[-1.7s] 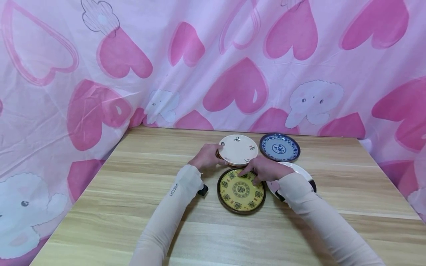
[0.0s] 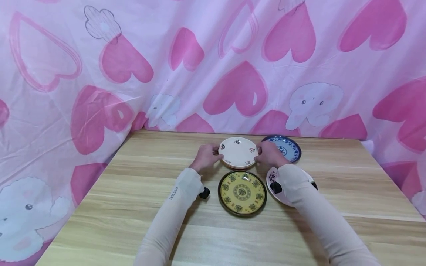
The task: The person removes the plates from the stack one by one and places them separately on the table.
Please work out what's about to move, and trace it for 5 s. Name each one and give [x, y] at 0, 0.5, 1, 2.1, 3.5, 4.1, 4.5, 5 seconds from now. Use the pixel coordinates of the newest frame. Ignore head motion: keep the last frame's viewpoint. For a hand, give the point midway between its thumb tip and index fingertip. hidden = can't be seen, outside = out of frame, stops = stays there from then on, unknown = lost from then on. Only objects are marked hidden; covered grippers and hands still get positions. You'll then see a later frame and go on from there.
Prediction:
white plate with small floral prints: [238, 151] [238, 151] [236, 150] [227, 150] [207, 159] [196, 173] [194, 178] [194, 182]
left hand: [223, 152] [223, 152] [223, 152] [217, 152] [196, 160] [184, 171] [183, 176] [183, 181]

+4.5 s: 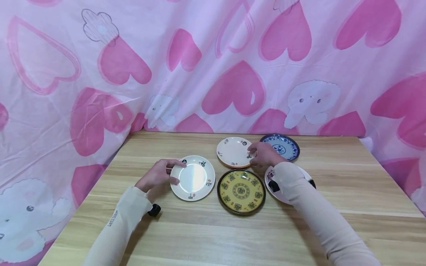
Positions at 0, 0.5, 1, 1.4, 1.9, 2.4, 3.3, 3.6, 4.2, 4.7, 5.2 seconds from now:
white plate with small floral prints: [193, 177] [193, 182] [193, 184] stops
left hand: [182, 176] [182, 180] [182, 182] [182, 183] [179, 175] [190, 160] [209, 145] [215, 148] [218, 148] [218, 151] [217, 152]

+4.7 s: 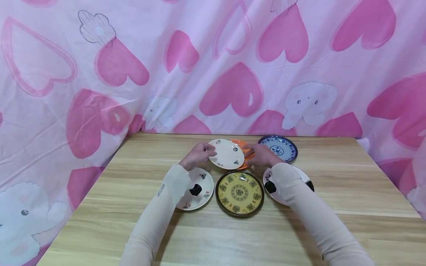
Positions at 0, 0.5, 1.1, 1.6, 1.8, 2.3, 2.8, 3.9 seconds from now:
white plate with small floral prints: [226, 154] [225, 154] [224, 153] [218, 151] [216, 150] [208, 149] [201, 149] [195, 149]
left hand: [216, 152] [215, 153] [212, 152] [206, 151] [203, 150] [196, 149] [188, 149] [183, 149]
right hand: [245, 156] [250, 154] [253, 159] [253, 158] [252, 158] [253, 158] stops

